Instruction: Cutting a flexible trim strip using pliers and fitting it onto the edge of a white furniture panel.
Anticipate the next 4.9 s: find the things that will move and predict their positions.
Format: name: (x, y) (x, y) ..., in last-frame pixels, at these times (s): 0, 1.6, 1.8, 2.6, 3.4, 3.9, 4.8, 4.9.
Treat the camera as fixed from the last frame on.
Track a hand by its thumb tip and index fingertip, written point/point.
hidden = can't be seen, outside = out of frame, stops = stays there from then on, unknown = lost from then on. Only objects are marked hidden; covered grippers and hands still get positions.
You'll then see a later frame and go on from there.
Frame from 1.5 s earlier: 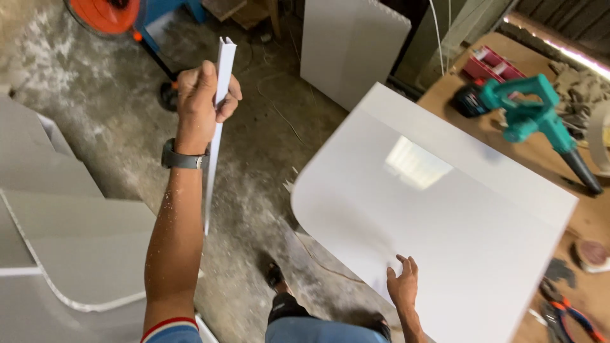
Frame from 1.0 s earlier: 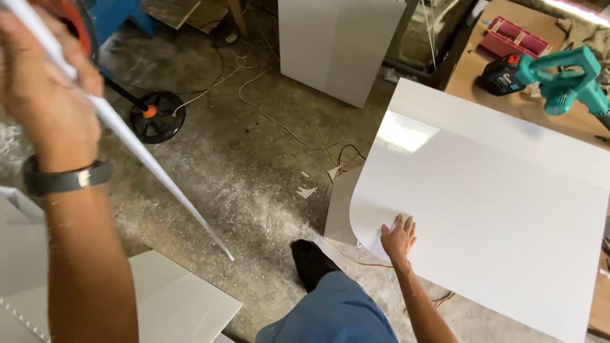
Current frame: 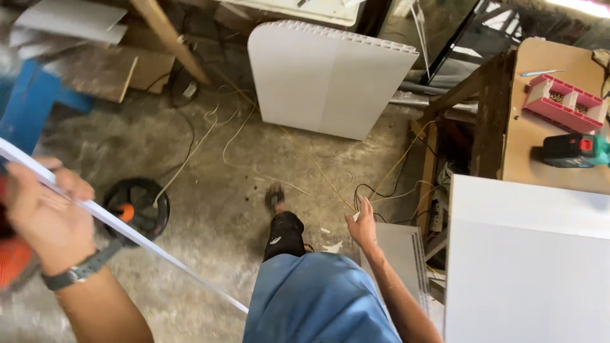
white flexible trim strip: (119, 226) hidden (307, 47) outside outside outside outside outside
blue and black utility knife: hidden (355, 118) (357, 187) outside outside outside outside outside
right hand: (346, 212)/(360, 193) (346, 119)/(350, 120) (350, 185)/(354, 186) outside outside outside outside outside

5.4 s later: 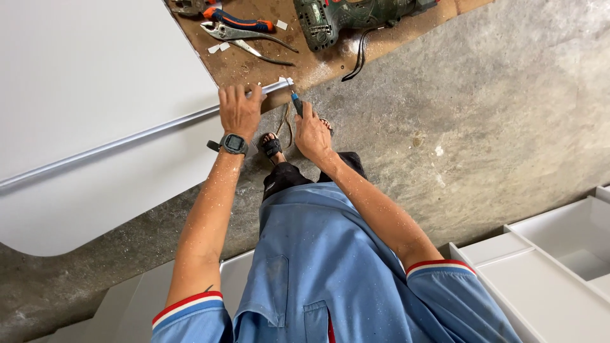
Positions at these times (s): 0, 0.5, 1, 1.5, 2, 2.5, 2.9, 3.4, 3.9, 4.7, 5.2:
white flexible trim strip: (133, 138) (130, 139) (137, 133) (144, 130) (154, 128) (161, 126) (158, 125) (156, 125) (158, 124) stops
left hand: (258, 91)/(252, 86) (275, 91)/(273, 77) (272, 86)/(277, 74) (268, 88)/(274, 82) (271, 84)/(274, 82) (268, 84)/(273, 84) (271, 83)/(280, 76) (270, 84)/(281, 75) (282, 81)/(283, 73) stops

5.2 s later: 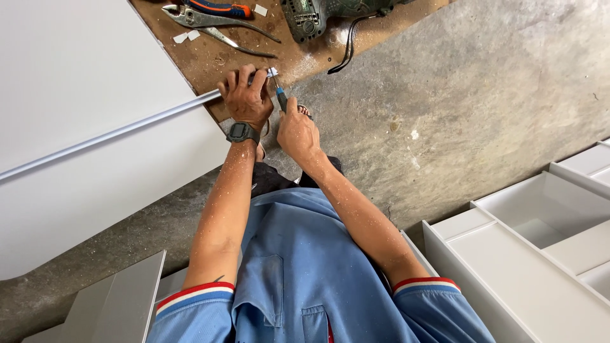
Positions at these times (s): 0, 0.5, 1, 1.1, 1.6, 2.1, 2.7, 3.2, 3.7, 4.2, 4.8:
white flexible trim strip: (124, 129) (107, 140) (67, 156) (80, 172) (108, 182) (89, 210) (166, 136) (179, 29) outside outside (67, 133)
blue and black utility knife: (282, 98) (289, 101) (306, 75) (297, 92) (270, 55) (249, 4) (259, 38) stops
blue-handled scissors: hidden hidden hidden hidden hidden outside outside outside outside outside (372, 72)
left hand: (264, 81)/(265, 73) (265, 79)/(264, 70) (252, 76)/(251, 72) (252, 81)/(250, 78) (258, 102)/(260, 98) (277, 122)/(267, 127) (259, 75)/(248, 80) (189, 32)/(183, 20) outside outside (279, 24)/(264, 15)
right hand: (282, 116)/(292, 107) (290, 115)/(299, 105) (312, 91)/(303, 83) (307, 99)/(301, 88) (281, 92)/(276, 47) (254, 61)/(257, 1) (396, 71)/(399, 62) outside outside outside (363, 75)/(345, 40)

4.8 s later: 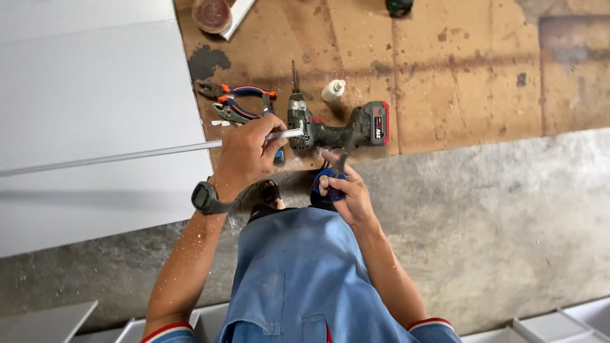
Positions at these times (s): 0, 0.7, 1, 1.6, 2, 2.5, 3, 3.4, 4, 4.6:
white flexible trim strip: (143, 154) (144, 161) (143, 159) (101, 158) (51, 136) (23, 141) (8, 149) (21, 150) (30, 164) (33, 169)
blue-handled scissors: (333, 177) (322, 167) (318, 162) (294, 142) (233, 152) (221, 148) stops
orange and blue pliers: (232, 95) (232, 95) (232, 95) (232, 95) (232, 95) (229, 95) (242, 39) (263, 128) (250, 169) (247, 179)
left hand: (286, 137)/(280, 131) (291, 137)/(296, 122) (296, 122)/(297, 108) (280, 121)/(278, 118) (216, 102)/(223, 86) (192, 115)/(203, 102) (193, 115)/(205, 111) (212, 116)/(216, 113) (219, 131)/(233, 116) (222, 141)/(236, 126)
right hand: (334, 181)/(328, 157) (301, 189)/(319, 157) (297, 182)/(317, 157) (271, 161)/(305, 138) (232, 161)/(251, 146) (233, 121)/(246, 106) (252, 54)/(252, 60) (264, 165)/(270, 152) (262, 205)/(253, 187) (265, 209)/(260, 186)

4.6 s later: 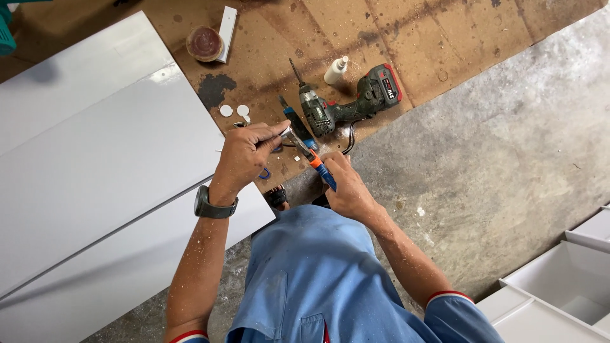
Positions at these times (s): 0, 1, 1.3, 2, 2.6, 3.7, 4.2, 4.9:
white flexible trim strip: (143, 216) (156, 205) (155, 199) (148, 202) (170, 187) (268, 245) (286, 264) (282, 261)
orange and blue pliers: (315, 162) (324, 153) (323, 144) (323, 165) (311, 148) (381, 220) (393, 225) (391, 230)
left hand: (279, 139)/(287, 122) (285, 127)/(293, 115) (284, 119)/(292, 110) (282, 121)/(290, 115) (279, 125)/(287, 114) (344, 195)/(351, 183) (365, 206)/(371, 193) (359, 206)/(371, 193)
right hand: (333, 187)/(323, 168) (328, 176)/(330, 168) (324, 159)/(332, 142) (316, 177)/(302, 165) (325, 173)/(320, 135) (360, 227)/(363, 202) (369, 235)/(382, 202) (376, 239)/(381, 208)

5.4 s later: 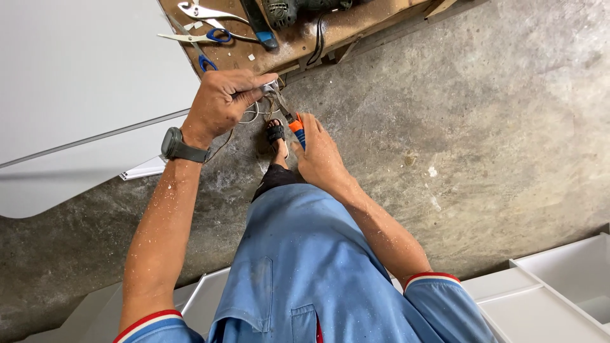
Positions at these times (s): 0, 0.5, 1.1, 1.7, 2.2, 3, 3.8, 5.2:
white flexible trim strip: (132, 128) (125, 124) (115, 117) (59, 99) outside outside outside outside
orange and blue pliers: (295, 124) (295, 115) (288, 108) (236, 93) outside outside stops
left hand: (263, 93)/(273, 75) (264, 90)/(274, 68) (255, 82)/(266, 59) (208, 44)/(218, 31) (140, 4)/outside outside outside (144, 8)/(146, 8)
right hand: (294, 144)/(301, 114) (298, 141)/(307, 103) (293, 133)/(299, 101) (247, 109)/(233, 96) (211, 38)/outside (201, 14)/outside outside (175, 19)/(179, 27)

